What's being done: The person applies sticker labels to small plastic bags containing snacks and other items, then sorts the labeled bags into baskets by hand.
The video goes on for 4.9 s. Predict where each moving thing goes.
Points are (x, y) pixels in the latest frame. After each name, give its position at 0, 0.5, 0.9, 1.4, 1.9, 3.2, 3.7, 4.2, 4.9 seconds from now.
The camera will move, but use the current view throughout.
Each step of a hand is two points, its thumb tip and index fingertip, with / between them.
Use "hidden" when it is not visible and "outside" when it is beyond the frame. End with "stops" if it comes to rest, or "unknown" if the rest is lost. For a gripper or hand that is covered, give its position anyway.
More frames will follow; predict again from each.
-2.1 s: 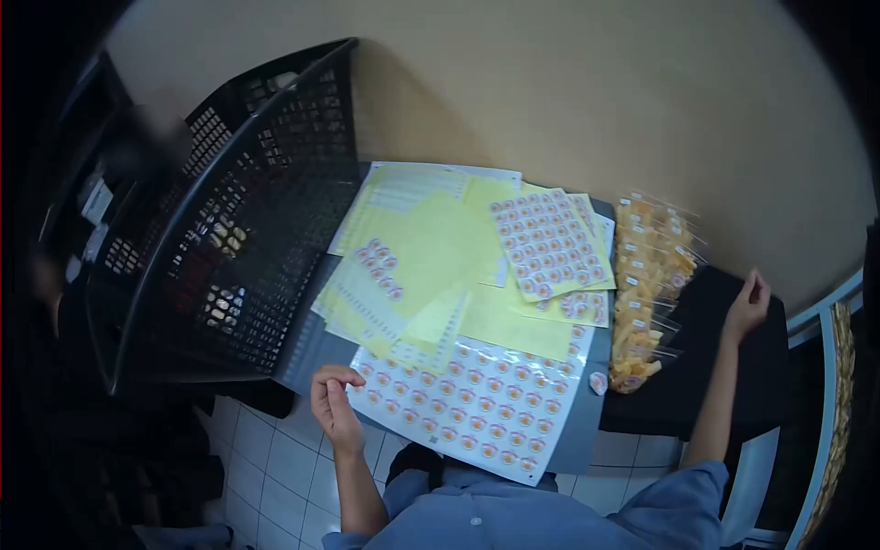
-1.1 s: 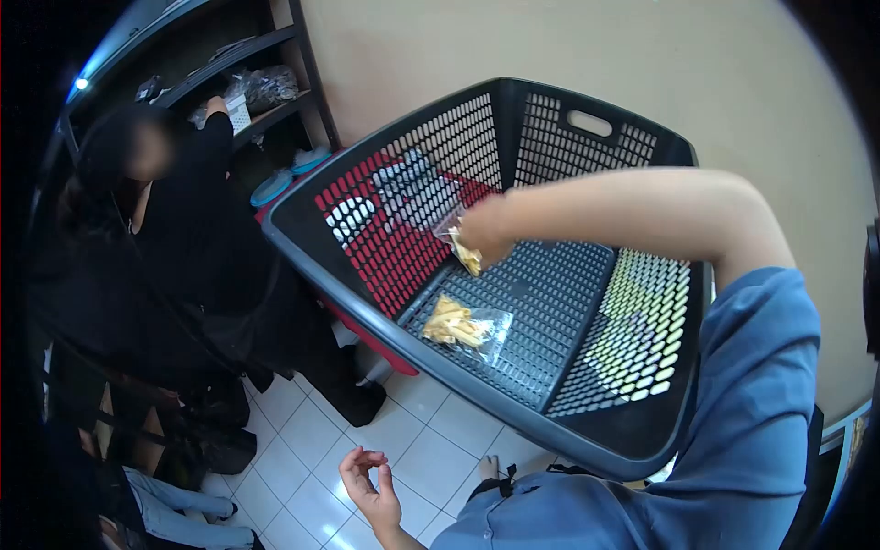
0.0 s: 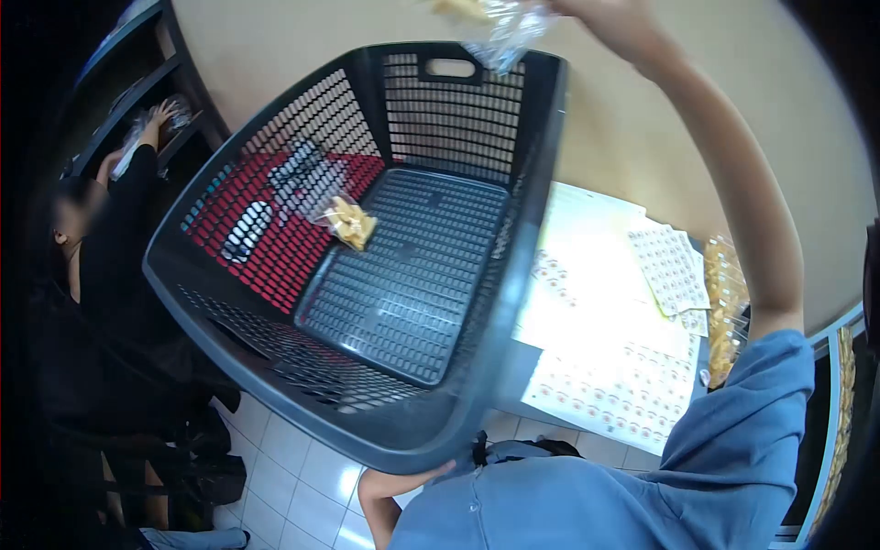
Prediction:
clear zip bag of yellow snack sticks: (484, 19) (712, 347) (682, 348) (670, 369) (674, 357) (684, 343) (684, 338) (678, 330) (666, 347)
left hand: (446, 460)/(450, 448) (659, 372)/(649, 335) (689, 356)/(679, 329) (674, 347)/(667, 327) (685, 338)/(675, 309) (686, 325)/(668, 279) (689, 321)/(670, 281) (677, 320)/(664, 288) (659, 325)/(634, 283)
right hand: outside (724, 309)/(734, 260) (722, 313)/(731, 284) (689, 332)/(688, 324) (692, 334)/(692, 329) (697, 327)/(703, 312) (695, 323)/(704, 299) (700, 315)/(707, 283) (700, 319)/(703, 280)

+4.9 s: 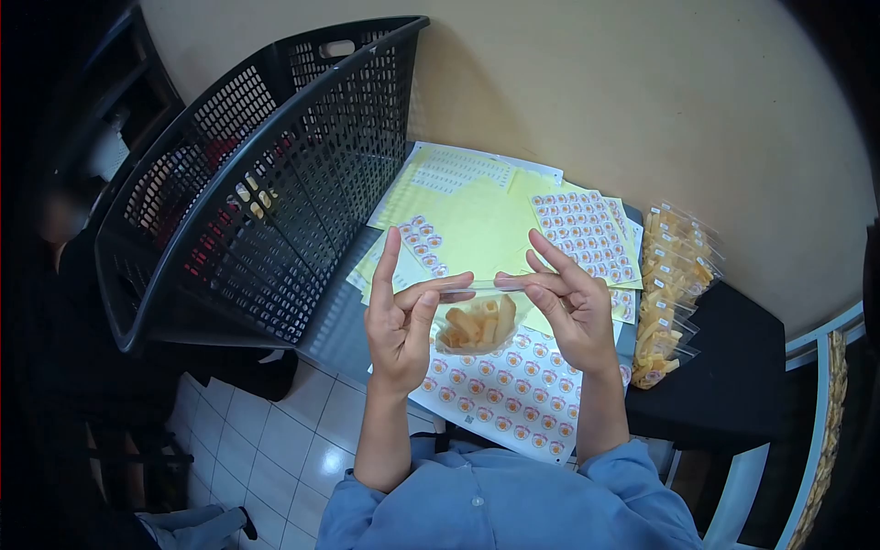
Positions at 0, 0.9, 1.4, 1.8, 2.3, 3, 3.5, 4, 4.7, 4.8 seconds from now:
clear zip bag of yellow snack sticks: (476, 322) (395, 333) (342, 382) (349, 309) (393, 258) (395, 259) (393, 257) (395, 260) (406, 264) (408, 264)
left hand: (430, 286)/(389, 232) (354, 314)/(313, 268) (309, 348)/(338, 334) (338, 279)/(366, 272) (377, 232)/(400, 231) (378, 232)/(401, 230) (376, 231)/(400, 226) (374, 228)/(397, 227) (388, 229)/(412, 228) (390, 231)/(414, 229)
right hand: (527, 287)/(534, 230) (431, 307)/(441, 245) (421, 294)/(422, 294) (442, 271)/(449, 250) (440, 266)/(441, 255) (437, 268)/(434, 252) (435, 267)/(438, 243) (435, 264)/(443, 239) (440, 260)/(438, 249) (440, 261)/(438, 251)

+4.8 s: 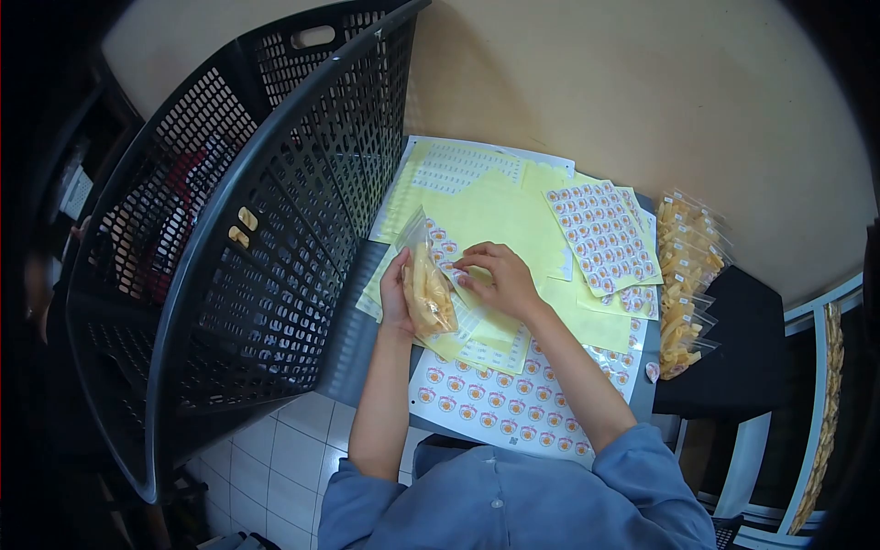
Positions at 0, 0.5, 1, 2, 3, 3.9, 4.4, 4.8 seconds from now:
clear zip bag of yellow snack sticks: (429, 286) (430, 287) (436, 283) (419, 298) (560, 376) (558, 385) stops
round pink logo sticker: (461, 276) (459, 283) (464, 282) (517, 265) (594, 344) (549, 369) (551, 365) (547, 361)
left hand: (404, 251)/(431, 244) (406, 249)/(432, 243) (412, 247)/(437, 247) (415, 258)/(445, 260) (547, 353)/(552, 335) (542, 357)/(552, 336) (541, 354)/(543, 336) (542, 352)/(540, 333)
right hand: (465, 280)/(461, 267) (466, 289)/(464, 279) (468, 284)/(466, 280) (532, 269)/(526, 261) (634, 359)/(636, 353) (584, 390)/(593, 379) (590, 392)/(595, 373) (581, 397)/(584, 390)

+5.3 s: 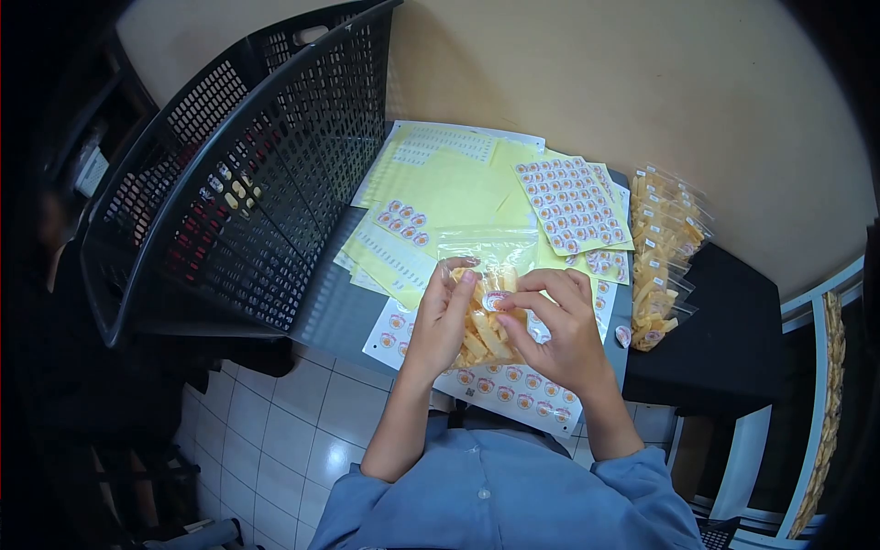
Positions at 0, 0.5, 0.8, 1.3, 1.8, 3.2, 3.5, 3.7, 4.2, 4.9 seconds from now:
clear zip bag of yellow snack sticks: (488, 308) (493, 307) (496, 308) (442, 352) (355, 338) (389, 325) (384, 324) (385, 324) (378, 340) (505, 327)
round pink logo sticker: (496, 302) (505, 307) (511, 312) (434, 356) (326, 325) (364, 309) (358, 308) (360, 309) (370, 333) hidden
yellow sheet of small white labels: (395, 256) (395, 256) (395, 256) (395, 256) (395, 256) (380, 242) (384, 244) (384, 245) (393, 259) (393, 259)
small white label sticker: hidden hidden hidden hidden hidden hidden (403, 272) (404, 272) (421, 252) (502, 292)
left hand: (470, 272)/(476, 264) (502, 311)/(483, 253) (511, 325)/(485, 255) (432, 361)/(427, 301) (322, 331)/(343, 292) (357, 315)/(387, 288) (351, 314)/(380, 287) (353, 313)/(383, 287) (377, 339)/(359, 298) (535, 341)/(518, 278)
right hand: (513, 314)/(513, 305) (519, 323)/(514, 304) (524, 316)/(518, 279) (532, 277)/(534, 266) (394, 299)/(400, 269) (402, 285)/(402, 273) (404, 282)/(403, 272) (405, 281)/(404, 272) (422, 259)/(423, 257) (514, 299)/(520, 293)

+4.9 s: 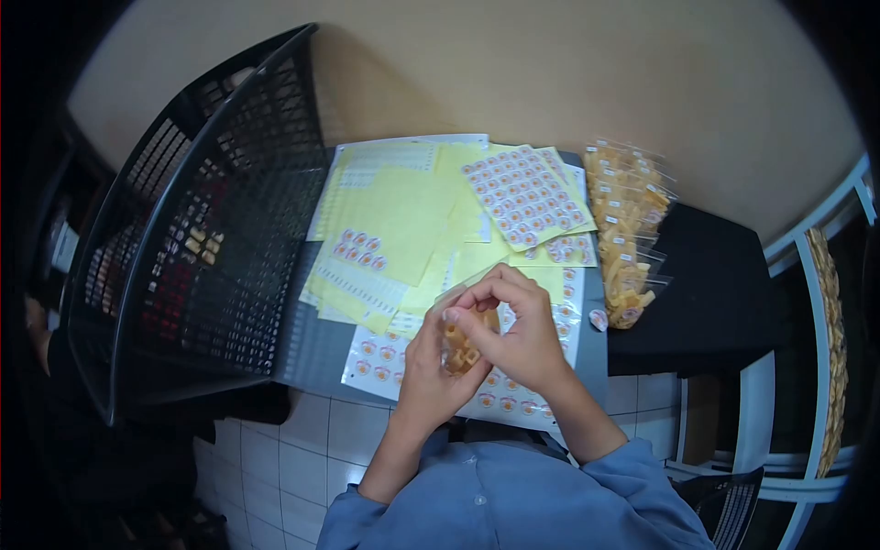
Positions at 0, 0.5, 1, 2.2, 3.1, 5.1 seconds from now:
clear zip bag of yellow snack sticks: (467, 338) (604, 346) (680, 365) (656, 224) (652, 218) (652, 218)
clear zip bag of yellow snack sticks: (202, 245) (202, 245) (202, 245) (202, 245) (202, 245) (249, 13)
small white label sticker: (447, 311) (588, 315) (671, 334) (643, 200) hidden hidden
left hand: (493, 351)/(462, 293) (595, 372)/(586, 297) (648, 385)/(664, 322) (481, 331)/(440, 295) (261, 432)/(281, 423) (274, 434)/(280, 431)
right hand: (460, 315)/(466, 308) (590, 320)/(610, 309) (671, 343)/(692, 335) (647, 246)/(655, 236) (671, 123)/(671, 108) outside

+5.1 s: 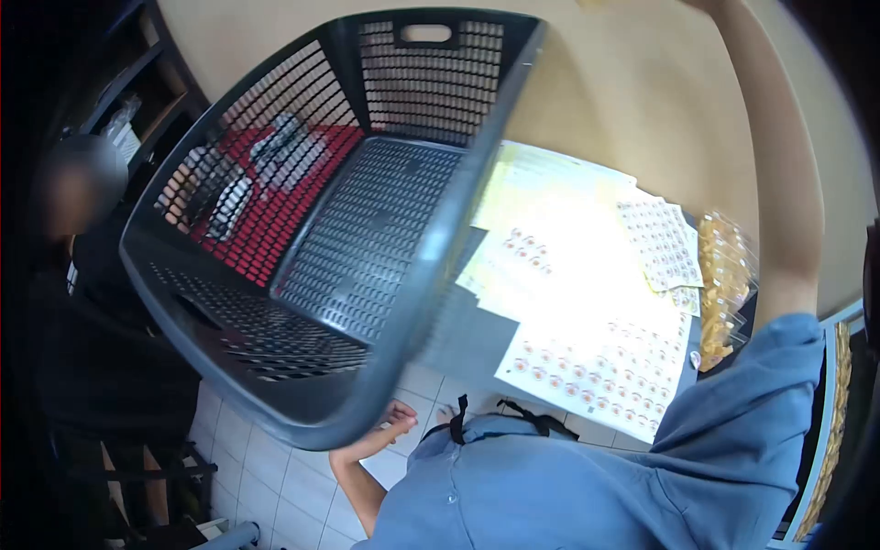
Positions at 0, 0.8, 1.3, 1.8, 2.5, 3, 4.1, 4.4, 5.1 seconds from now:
clear zip bag of yellow snack sticks: (594, 4) (674, 352) (668, 373) (663, 380) (658, 388) (657, 374) (649, 377) (508, 412) (494, 410)
left hand: (412, 421)/(412, 418) (684, 339)/(681, 334) (686, 346)/(684, 338) (686, 346)/(674, 309) (682, 361)/(672, 319) (668, 357)/(652, 310) (650, 357)/(630, 305) (497, 341)/(496, 312) (501, 335)/(523, 328)
right hand: outside (671, 378)/(710, 316) (697, 349)/(701, 337) (690, 350)/(692, 345) (681, 361)/(686, 355) (687, 362)/(704, 338) (680, 365)/(699, 322) (646, 353)/(650, 312) (545, 326)/(547, 302)

